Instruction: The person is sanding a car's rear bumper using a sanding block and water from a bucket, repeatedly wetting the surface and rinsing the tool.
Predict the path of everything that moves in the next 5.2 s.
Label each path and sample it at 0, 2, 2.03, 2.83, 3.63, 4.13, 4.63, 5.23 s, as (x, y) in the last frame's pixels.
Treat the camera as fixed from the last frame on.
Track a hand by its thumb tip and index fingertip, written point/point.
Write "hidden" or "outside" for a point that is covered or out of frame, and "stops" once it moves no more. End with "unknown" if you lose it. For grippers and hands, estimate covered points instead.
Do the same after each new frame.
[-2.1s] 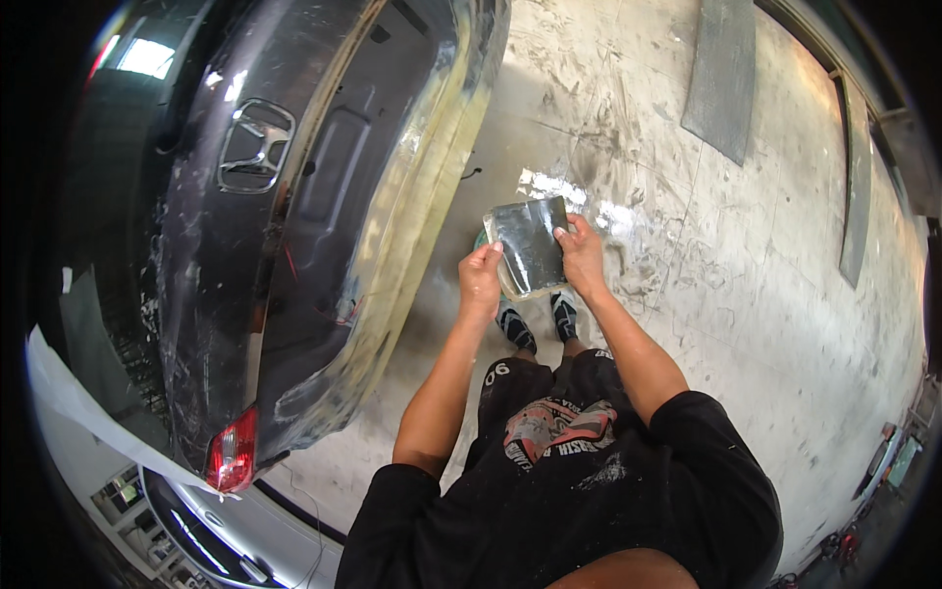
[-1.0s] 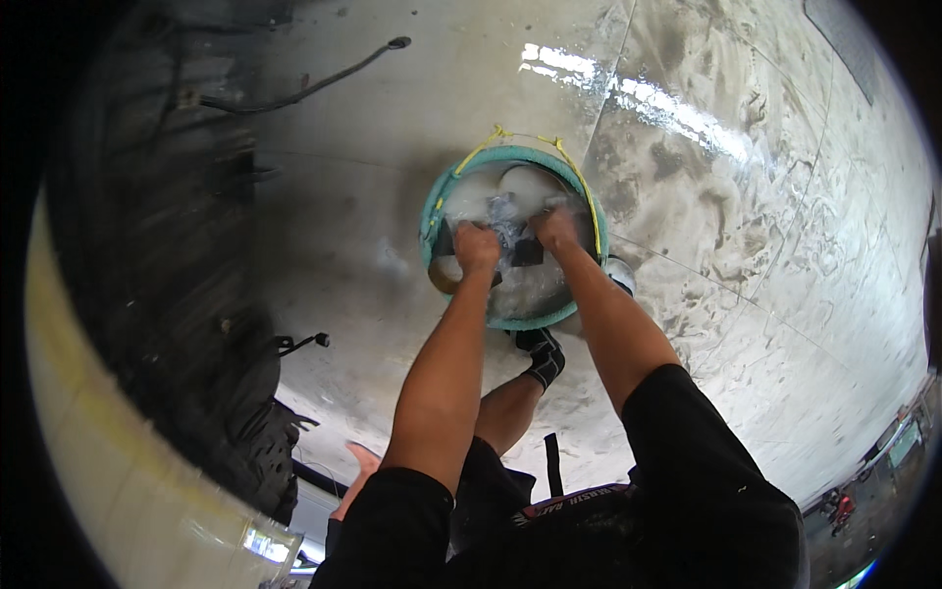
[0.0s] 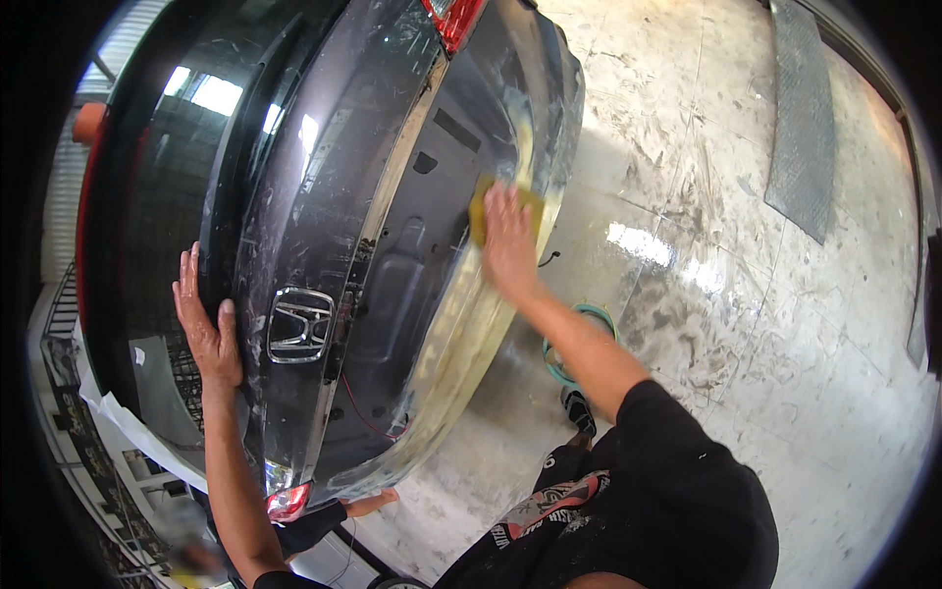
olive-yellow sandpaper sheet: (503, 215) (535, 190) (536, 183) (537, 189) (555, 152) (553, 177) (487, 299) (524, 214)
right hand: (495, 237)/(491, 193) (541, 208)/(508, 187) (545, 199)/(511, 178) (543, 214)/(507, 190) (557, 168)/(524, 139) (547, 200)/(515, 177) (498, 306)/(462, 296) (511, 247)/(492, 207)

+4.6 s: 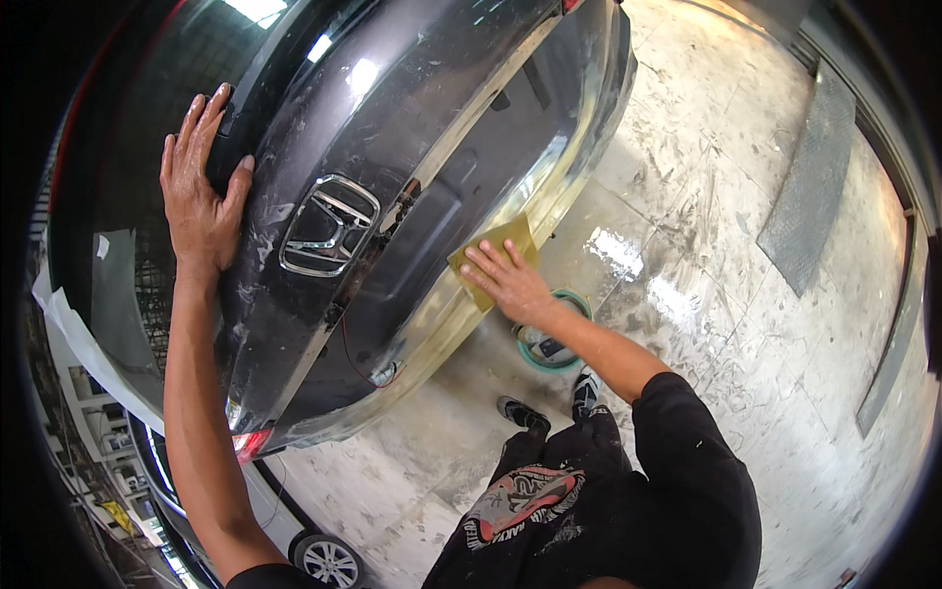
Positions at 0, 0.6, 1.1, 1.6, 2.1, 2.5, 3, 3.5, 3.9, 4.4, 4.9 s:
olive-yellow sandpaper sheet: (495, 261) (553, 185) (509, 230) (533, 200) (526, 204) (517, 215) (551, 190) (507, 169) (487, 200) (519, 155) (503, 159)
left hand: (244, 155)/(230, 101) (243, 151)/(228, 95) (249, 142)/(235, 93) (257, 134)/(239, 88) (259, 137)/(243, 90) unknown
right hand: (501, 271)/(472, 252) (530, 214)/(524, 169) (502, 243)/(498, 193) (512, 218)/(520, 171) (517, 211)/(526, 162) (503, 226)/(510, 180) (548, 203)/(577, 168) (483, 166)/(524, 143) (453, 184)/(497, 162) (472, 168)/(520, 137) (463, 185)/(509, 150)

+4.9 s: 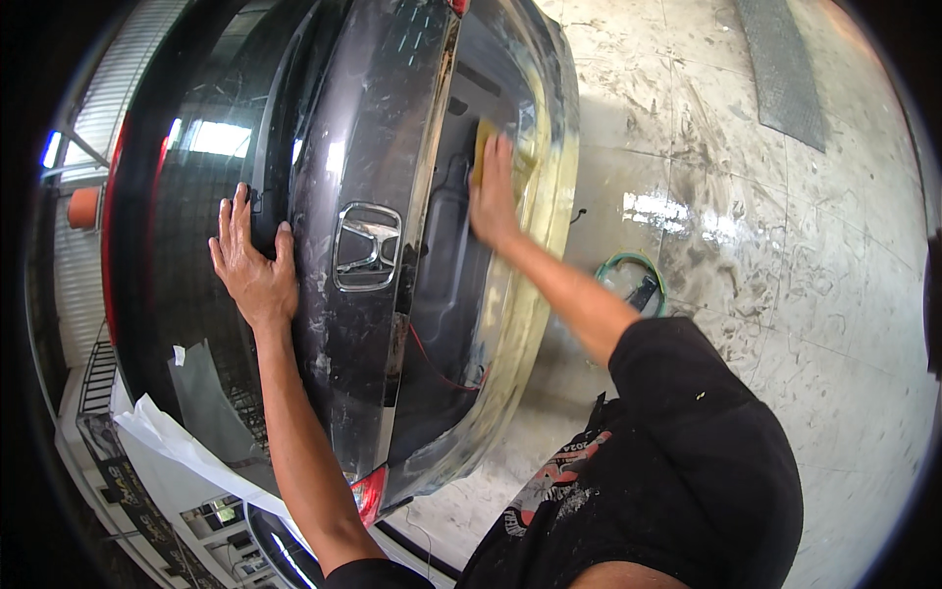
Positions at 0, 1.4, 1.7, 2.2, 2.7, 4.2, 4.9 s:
olive-yellow sandpaper sheet: (490, 156) (484, 219) (501, 121) (488, 162) (486, 209) (617, 291) hidden
left hand: (280, 225)/(246, 185) (268, 239)/(233, 199) (266, 245)/(231, 207) (260, 245)/(225, 210) (266, 237)/(231, 203) (487, 184)/(473, 157) (474, 176)/(467, 148)
right hand: (470, 194)/(489, 146) (467, 233)/(471, 176) (471, 154)/(487, 102) (465, 207)/(469, 151) (465, 222)/(469, 170) (618, 299)/(603, 284) (621, 300)/(618, 301)

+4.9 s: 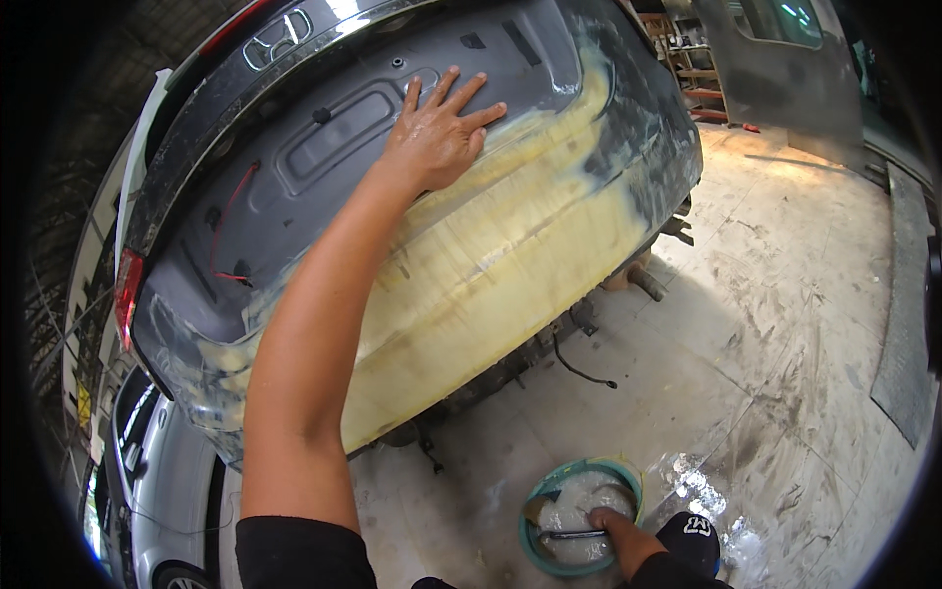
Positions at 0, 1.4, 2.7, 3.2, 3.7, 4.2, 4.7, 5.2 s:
olive-yellow sandpaper sheet: hidden (494, 169) (321, 294) (394, 240) (494, 165) (305, 297) (281, 312) (535, 258)
left hand: (475, 129)/(495, 108) (351, 256)/(351, 211) (254, 355)/(247, 325) (258, 355)/(251, 325) (256, 355)/(247, 323) (252, 357)/(226, 328) (255, 356)/(229, 328) (264, 355)/(249, 321)
right hand: (590, 521)/(587, 521) (479, 186)/(464, 148) (334, 304)/(303, 280) (406, 246)/(366, 230) (501, 178)/(463, 157) (314, 303)/(277, 293) (286, 328)/(258, 312) (563, 289)/(524, 262)

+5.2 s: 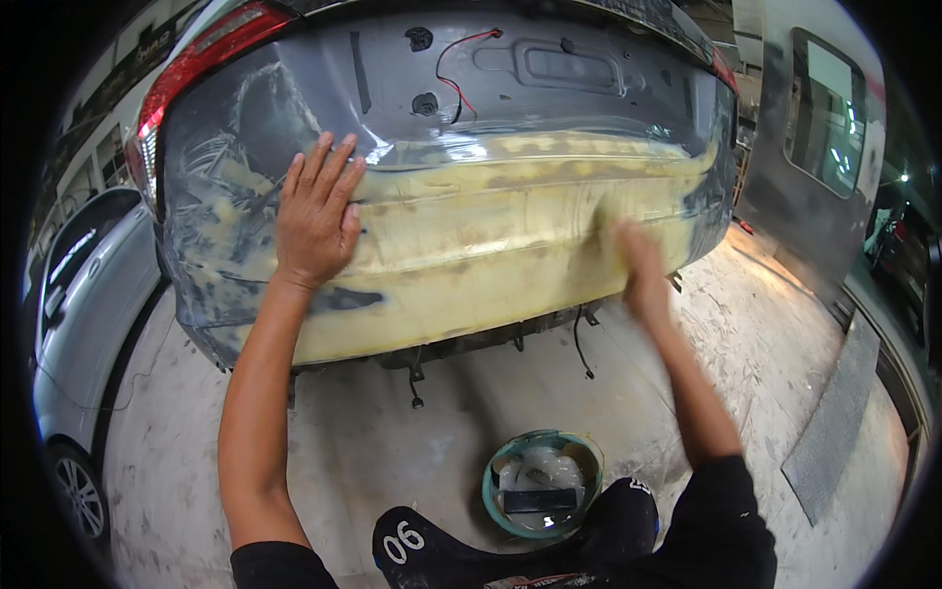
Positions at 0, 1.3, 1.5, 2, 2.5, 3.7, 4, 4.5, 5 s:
olive-yellow sandpaper sheet: (618, 239) (491, 149) (424, 146) (476, 147) (437, 156) (458, 162) (430, 163) (469, 164) (442, 188)
right hand: (626, 271)/(611, 237) (474, 165)/(441, 132) (428, 168)/(390, 137) (474, 161)/(428, 130) (445, 173)/(398, 141) (457, 176)/(418, 139) (414, 181)/(382, 145) (467, 179)/(427, 141) (426, 213)/(397, 164)

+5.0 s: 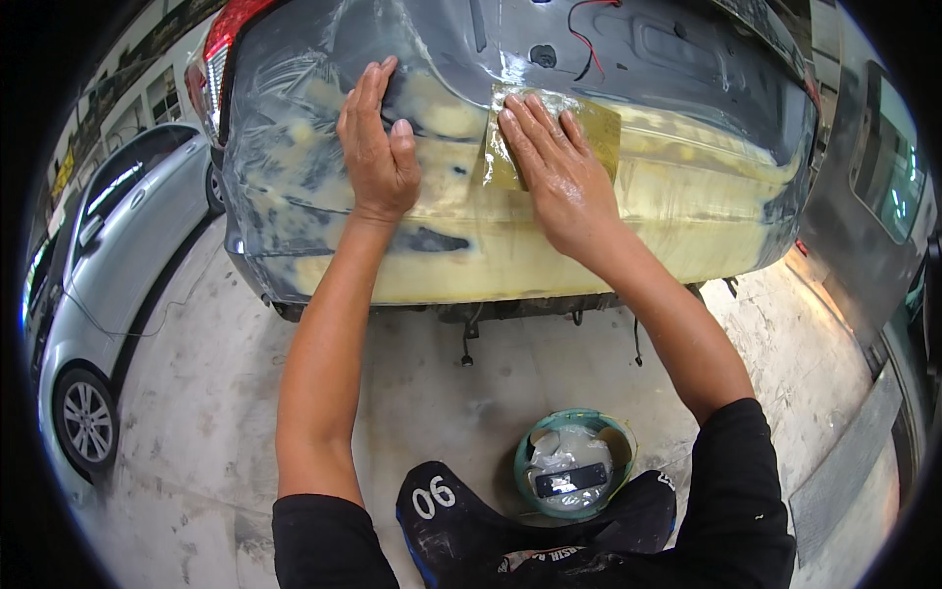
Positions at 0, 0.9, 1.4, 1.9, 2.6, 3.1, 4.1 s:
olive-yellow sandpaper sheet: (552, 143) (487, 127) (431, 65) (595, 322) (573, 459) (512, 117) (476, 105)
left hand: (395, 120)/(373, 65) (349, 119)/(318, 83) (348, 123)/(321, 85) (418, 94)/(405, 46) (438, 98)/(456, 50) (525, 400)/(533, 381) (513, 445)/(514, 431)
right hand: (530, 165)/(508, 110) (449, 148)/(446, 89) (393, 90)/(395, 31) (591, 341)/(584, 299) (579, 441)/(567, 434) (508, 129)/(491, 75) (469, 126)/(447, 65)

